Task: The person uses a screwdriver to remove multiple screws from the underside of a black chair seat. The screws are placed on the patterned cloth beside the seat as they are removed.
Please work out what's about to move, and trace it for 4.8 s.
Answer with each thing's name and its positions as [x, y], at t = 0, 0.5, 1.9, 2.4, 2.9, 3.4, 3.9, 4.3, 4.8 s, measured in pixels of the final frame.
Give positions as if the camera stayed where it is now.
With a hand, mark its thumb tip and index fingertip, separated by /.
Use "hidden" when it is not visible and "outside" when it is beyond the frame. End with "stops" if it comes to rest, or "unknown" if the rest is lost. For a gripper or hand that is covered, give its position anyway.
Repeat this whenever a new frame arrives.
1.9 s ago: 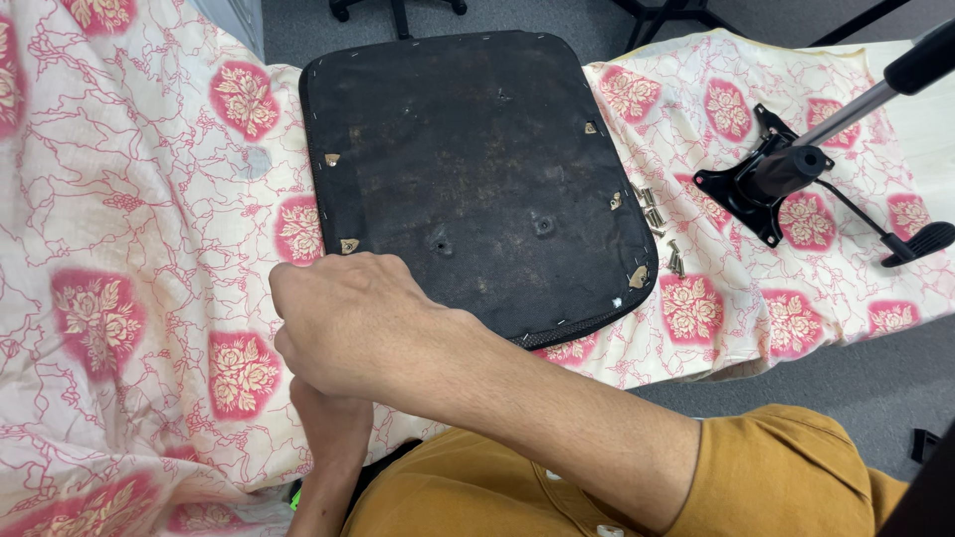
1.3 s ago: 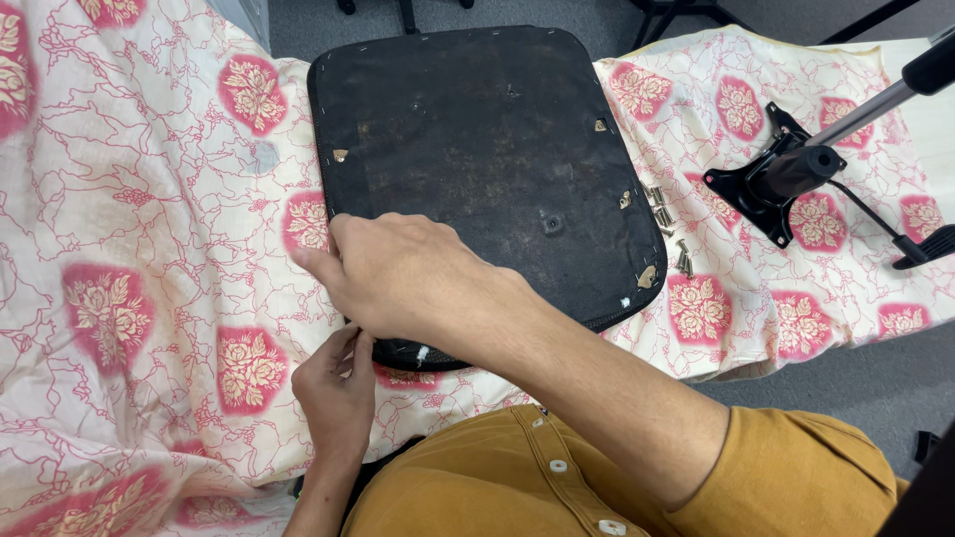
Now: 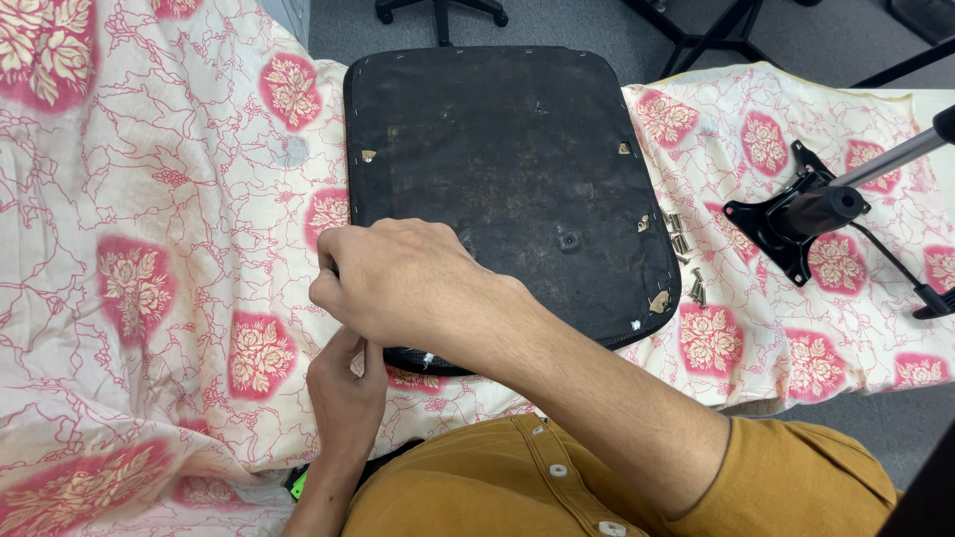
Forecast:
left hand: [377, 332]/[374, 324] [380, 329]/[372, 316] [372, 349]/[370, 347] [375, 333]/[368, 325] [379, 345]/[374, 339] [373, 339]/[374, 332] [370, 343]/[371, 338] [376, 334]/[369, 327] [377, 340]/[369, 346]
right hand: [332, 286]/[352, 292] [332, 256]/[373, 273] [350, 343]/[343, 314] [310, 279]/[342, 284] [335, 312]/[364, 317] [302, 305]/[358, 307] [341, 342]/[340, 335] [309, 284]/[360, 291] [351, 322]/[356, 317]

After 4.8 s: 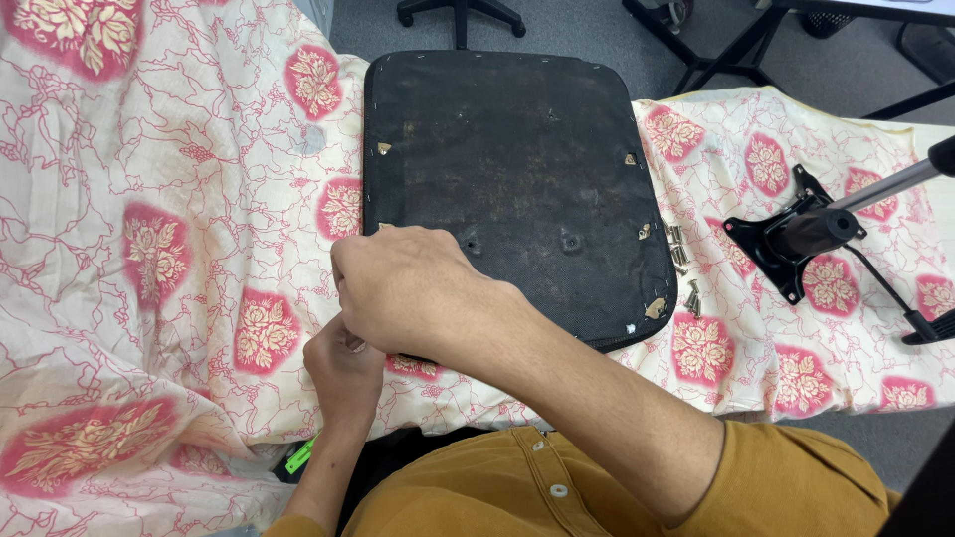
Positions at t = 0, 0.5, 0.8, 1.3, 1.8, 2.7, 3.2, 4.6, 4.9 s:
left hand: [381, 324]/[373, 330] [385, 325]/[378, 325] [387, 327]/[379, 328] [387, 332]/[381, 325] [373, 324]/[372, 309] [374, 330]/[364, 334] [378, 329]/[362, 332] [372, 327]/[376, 319] [373, 319]/[377, 306]
right hand: [363, 296]/[367, 293] [371, 323]/[365, 311] [378, 309]/[367, 305] [382, 330]/[369, 318] [319, 263]/[362, 270] [320, 283]/[342, 299] [342, 301]/[351, 295] [297, 293]/[279, 281] [312, 258]/[317, 270]

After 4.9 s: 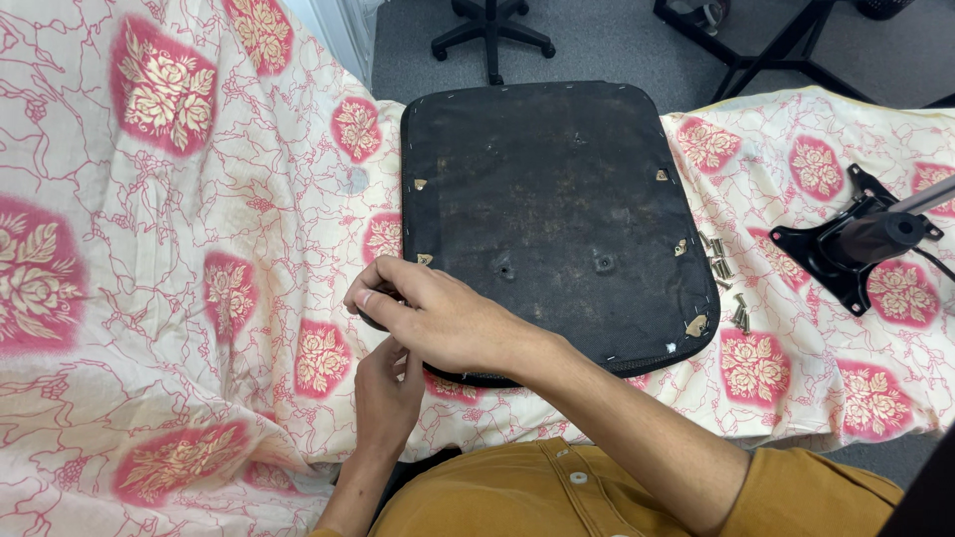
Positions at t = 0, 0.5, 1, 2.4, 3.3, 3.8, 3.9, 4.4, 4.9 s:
black-handled screwdriver: [379, 310] [392, 288] [388, 282] [401, 298] hidden hidden hidden [380, 302] [386, 298]
left hand: [417, 345]/[420, 332] [416, 339]/[416, 331] [420, 342]/[421, 337] [420, 346]/[416, 340] [422, 345]/[418, 337] [420, 343]/[414, 336] [421, 342]/[414, 339] [423, 353]/[420, 357] [423, 353]/[413, 359]
right hand: [360, 298]/[365, 307] [360, 288]/[374, 285] [361, 271]/[361, 258] [352, 286]/[393, 321] [417, 322]/[412, 323] [371, 288]/[395, 292] [380, 290]/[397, 291] [350, 304]/[378, 315] [366, 302]/[382, 305]

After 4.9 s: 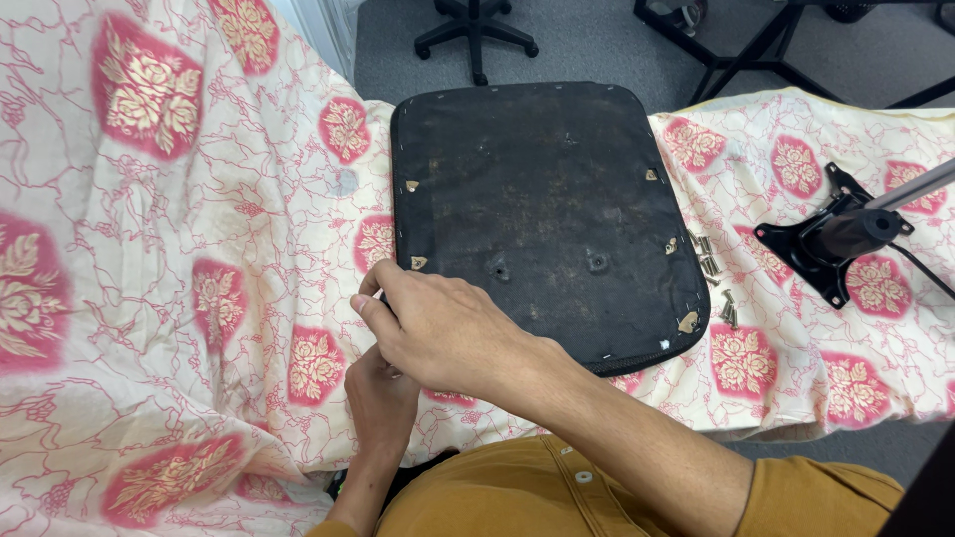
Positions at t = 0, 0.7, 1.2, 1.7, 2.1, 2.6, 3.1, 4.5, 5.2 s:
black-handled screwdriver: [385, 301] [396, 290] [390, 286] [385, 282] [383, 289] [380, 297] [373, 288] [383, 279] [461, 240]
left hand: [419, 356]/[410, 362] [419, 353]/[413, 345] [420, 350]/[419, 338] [417, 350]/[415, 346] [425, 360]/[417, 359] [416, 359]/[415, 368] [413, 357]/[410, 361] [409, 343]/[409, 348] [449, 313]/[443, 304]
right hand: [366, 305]/[380, 308] [374, 291]/[405, 309] [418, 300]/[414, 277] [371, 287]/[390, 300] [395, 319]/[382, 292] [362, 306]/[367, 304] [356, 294]/[362, 298] [345, 270]/[366, 300] [401, 209]/[425, 225]

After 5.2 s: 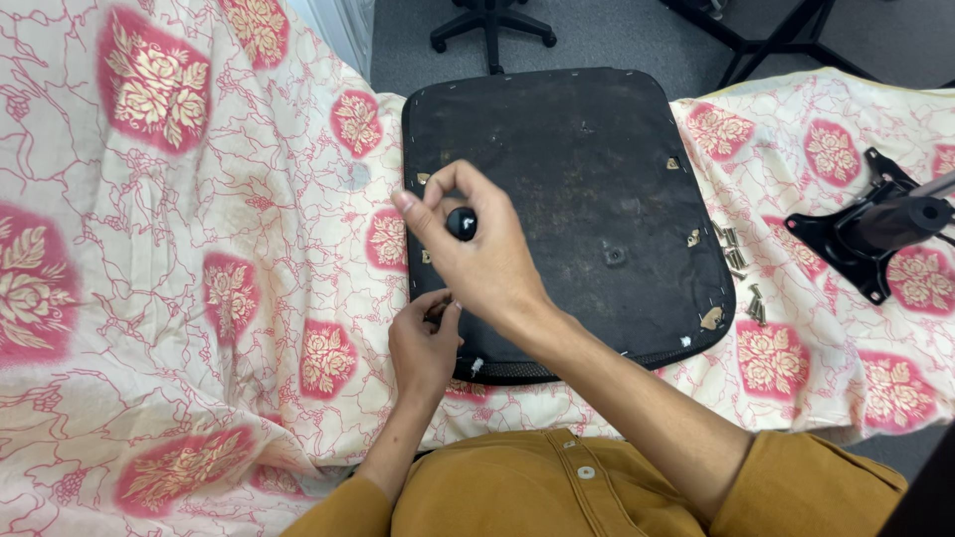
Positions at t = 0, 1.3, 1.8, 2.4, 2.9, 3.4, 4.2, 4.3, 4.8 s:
black-handled screwdriver: [461, 228] [795, 246] [832, 254] [832, 266] [771, 210] [665, 259] [649, 241] [647, 250] [690, 263]
small metal screw: [446, 303] [680, 191] [729, 204] hidden hidden hidden hidden hidden hidden
left hand: [456, 303]/[451, 294] [679, 184]/[674, 167] [721, 221]/[707, 216] [706, 235]/[694, 238] [691, 233]/[694, 249] [624, 281]/[608, 283] [615, 301]/[606, 286] [633, 307]/[622, 291] [697, 320]/[686, 306]
right hand: [399, 197]/[424, 213] [695, 187]/[692, 185] [742, 201]/[741, 198] [782, 192]/[778, 205] [830, 119]/[794, 141] [683, 238]/[683, 233] [631, 262]/[652, 240] [633, 259]/[647, 247] [670, 282]/[678, 275]

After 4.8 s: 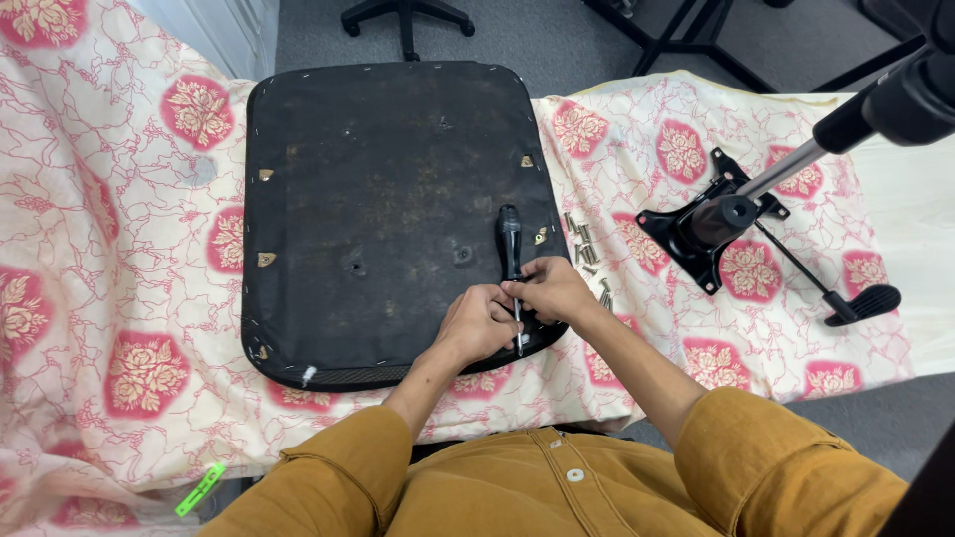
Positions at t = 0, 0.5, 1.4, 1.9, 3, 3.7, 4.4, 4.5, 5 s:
black-handled screwdriver: [513, 268] [605, 271] [681, 257] [673, 229] [673, 229] [673, 229] [662, 237] [665, 236] [673, 155]
small metal screw: hidden hidden hidden [605, 251] [553, 231] [550, 230] [556, 226] stops
left hand: [517, 327]/[512, 313] [599, 309]/[583, 290] [610, 309]/[584, 249] [591, 315]/[578, 248] [565, 270]/[545, 226] [556, 238]/[550, 229] [557, 236]/[550, 229] [557, 235]/[553, 229] [557, 223]/[549, 215]
right hand: [505, 286]/[522, 277] [592, 290]/[598, 276] [667, 262]/[672, 246] [609, 268]/[602, 246] [565, 230]/[557, 227] [554, 228]/[550, 233] [651, 256]/[664, 242] [650, 252]/[666, 239] [647, 170]/[661, 145]

